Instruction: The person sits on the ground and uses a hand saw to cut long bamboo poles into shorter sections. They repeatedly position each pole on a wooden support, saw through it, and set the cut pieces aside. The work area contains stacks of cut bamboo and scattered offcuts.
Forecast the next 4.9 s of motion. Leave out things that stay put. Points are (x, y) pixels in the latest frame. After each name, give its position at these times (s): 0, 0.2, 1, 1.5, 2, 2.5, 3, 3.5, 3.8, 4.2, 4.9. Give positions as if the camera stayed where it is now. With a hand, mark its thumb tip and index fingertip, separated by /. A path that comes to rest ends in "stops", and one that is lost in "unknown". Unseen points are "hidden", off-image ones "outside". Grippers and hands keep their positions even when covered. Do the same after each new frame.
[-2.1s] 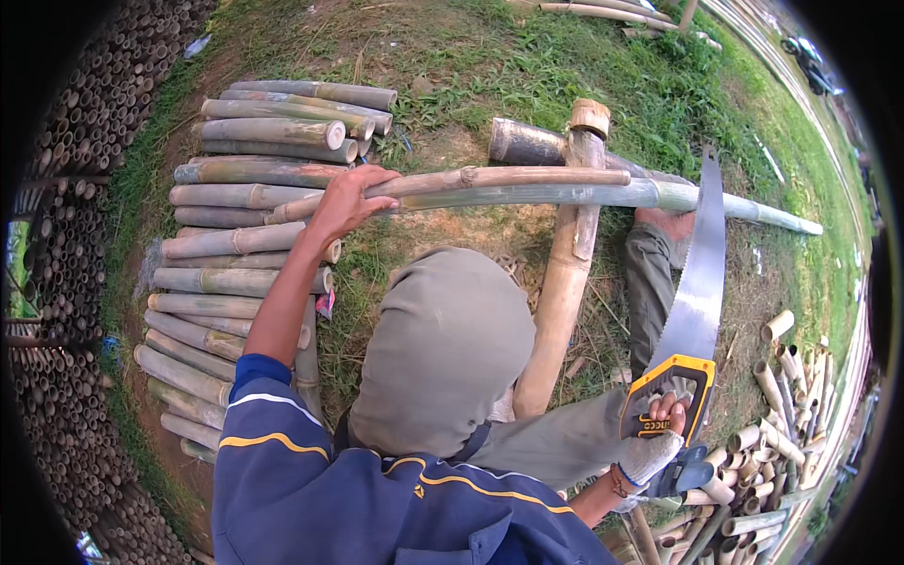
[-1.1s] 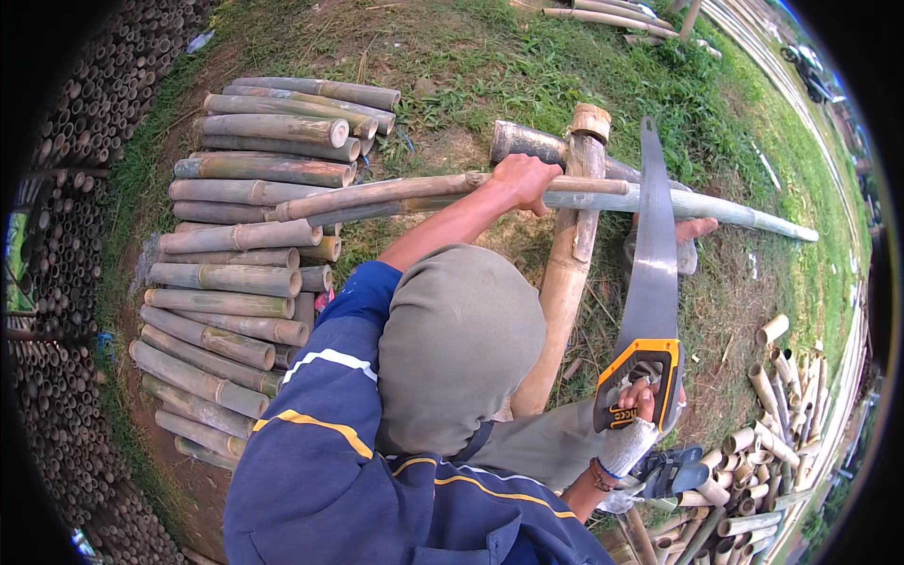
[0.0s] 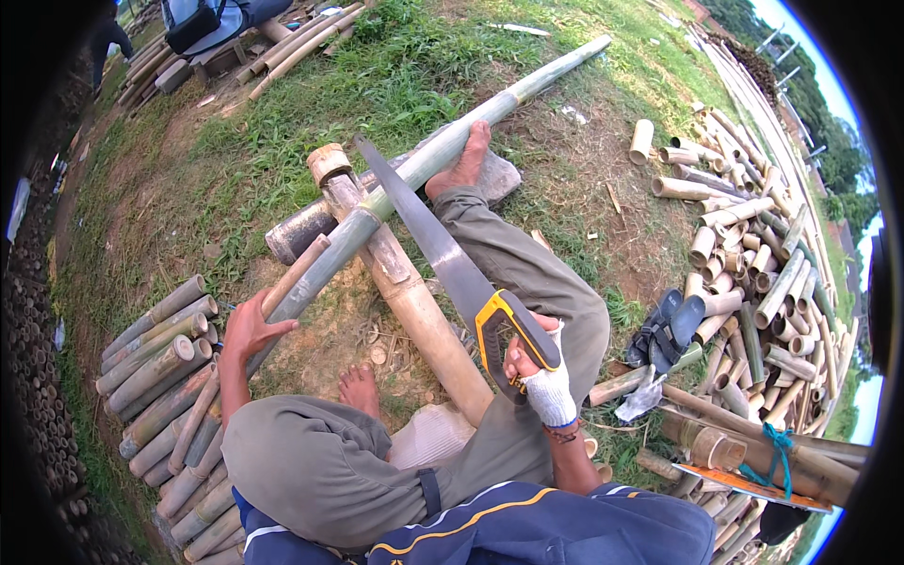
hand saw with yellow and black handle: (459, 275) (461, 277) (466, 268) (471, 264) (424, 293) (372, 291) (367, 282) (371, 282) (378, 288) (373, 282) (358, 272)
thin tan bamboo measuring stick: (251, 328) (246, 331) (262, 312) (269, 299) (241, 333) hidden hidden hidden hidden hidden hidden
long green bamboo pole: (410, 177) (393, 195) (364, 233) (391, 196) (384, 203) (381, 204) (393, 195) (399, 189) (394, 195) (388, 201) (387, 196)
left hand: (295, 327)/(273, 291) (287, 304)/(272, 283) (337, 248)/(322, 239) (341, 258)/(317, 227) (286, 340)/(258, 287) (329, 296)/(303, 253) (338, 286)/(314, 258) (340, 282)/(314, 255) (337, 285)/(312, 258) (340, 281)/(313, 253) (332, 284)/(311, 266)
right hand: (509, 350)/(523, 317) (512, 347)/(524, 318) (520, 333)/(526, 322) (524, 343)/(539, 308) (489, 370)/(496, 326) (444, 369)/(444, 330) (437, 364)/(432, 328) (436, 366)/(430, 330) (436, 366)/(430, 326) (442, 358)/(430, 313) (429, 337)/(416, 300)

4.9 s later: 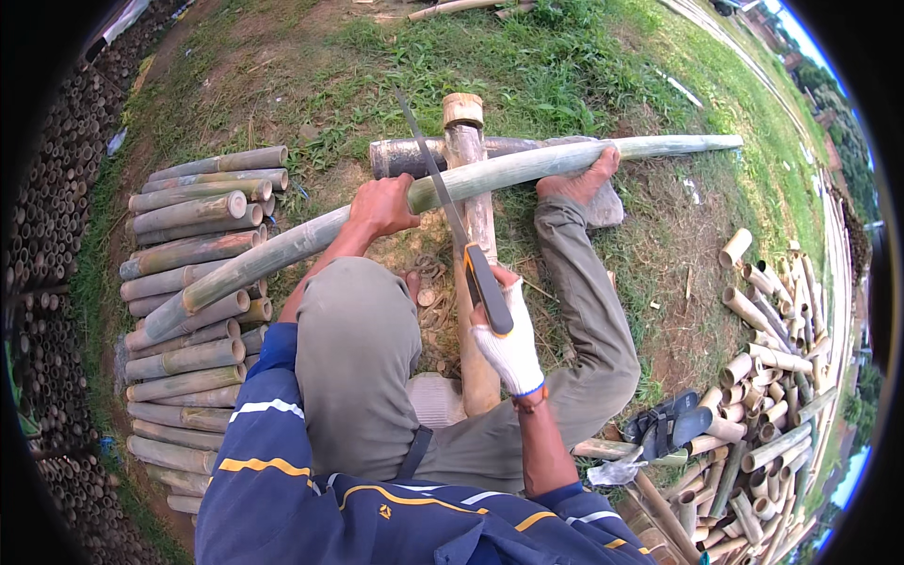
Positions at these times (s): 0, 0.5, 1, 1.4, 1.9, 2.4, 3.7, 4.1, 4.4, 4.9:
hand saw with yellow and black handle: (455, 222) (449, 162) (452, 174) (485, 309) (485, 310) (449, 222) (481, 265) (453, 169) (481, 305) (469, 266)
long green bamboo pole: (508, 169) (526, 171) (525, 169) (523, 169) (512, 168) (511, 164) (523, 170) (529, 170) (508, 169) (520, 167)
right hand: (486, 315)/(494, 275) (467, 256)/(480, 213) (479, 265)/(486, 227) (509, 399)/(520, 361) (509, 412)/(522, 372) (477, 325)/(490, 284) (506, 369)/(514, 329) (475, 247)/(485, 209) (516, 423)/(527, 385) (480, 357)/(495, 315)

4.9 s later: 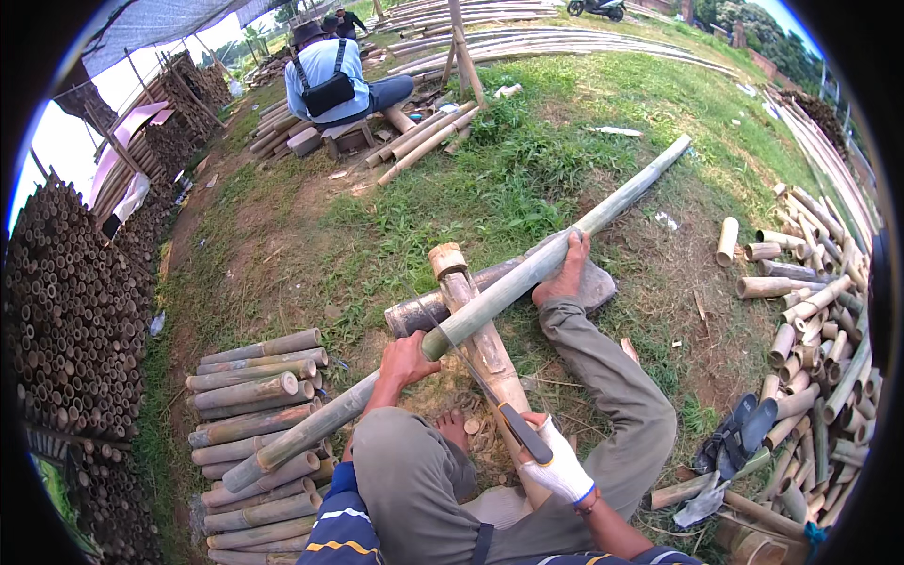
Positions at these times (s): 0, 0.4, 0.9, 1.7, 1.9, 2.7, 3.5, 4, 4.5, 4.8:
hand saw with yellow and black handle: (487, 388) (460, 331) (503, 381) (456, 338) (477, 376) (506, 426) (478, 376) (513, 421) (484, 389) (464, 353)
long green bamboo pole: (508, 288) (524, 283) (531, 286) (522, 281) (516, 279) (491, 294) (500, 296) (499, 296) (495, 295) (507, 292)
right hand: (521, 457)/(522, 420) (479, 386)/(481, 351) (517, 451)/(517, 416) (476, 388)/(478, 354) (510, 448)/(512, 411) (558, 498)/(557, 462) (520, 433)/(516, 401) (560, 486)/(556, 452) (532, 458)/(528, 424) (500, 409)/(498, 377)

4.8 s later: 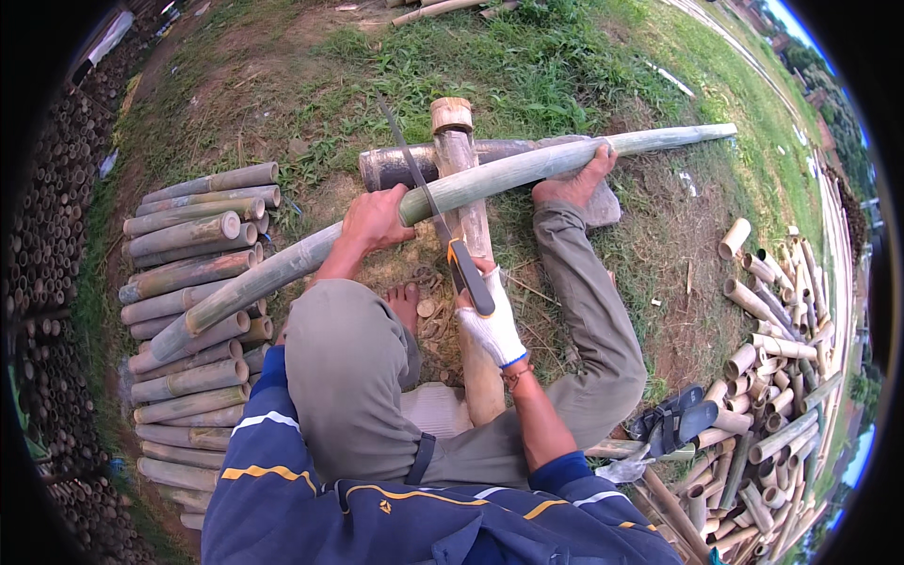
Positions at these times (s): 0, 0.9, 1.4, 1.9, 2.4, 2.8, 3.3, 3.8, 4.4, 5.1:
hand saw with yellow and black handle: (441, 226) (443, 244) (430, 211) (444, 222) (445, 255) (495, 266) (657, 316) (649, 303) (638, 295) (641, 312)
long green bamboo pole: (506, 172) (525, 163) (528, 167) (533, 173) (588, 163) (588, 163) (588, 163) (596, 154) (578, 109) (578, 113)
cut green bamboo section: hidden hidden hidden hidden (292, 225) (139, 184) (459, 207) (424, 246) (424, 246) (437, 231)
left hand: (410, 230)/(401, 198) (403, 232)/(396, 198) (405, 231)/(399, 196) (405, 229)/(401, 193) (375, 191)/(367, 144) unknown
right hand: (464, 301)/(472, 264) (462, 328)/(470, 288) (442, 277)/(452, 238) (450, 289)/(458, 255) (476, 337)/(485, 307) (527, 354)/(535, 348) (633, 404)/(630, 408) (630, 402)/(626, 406) (625, 399)/(621, 404) (624, 405)/(620, 410)

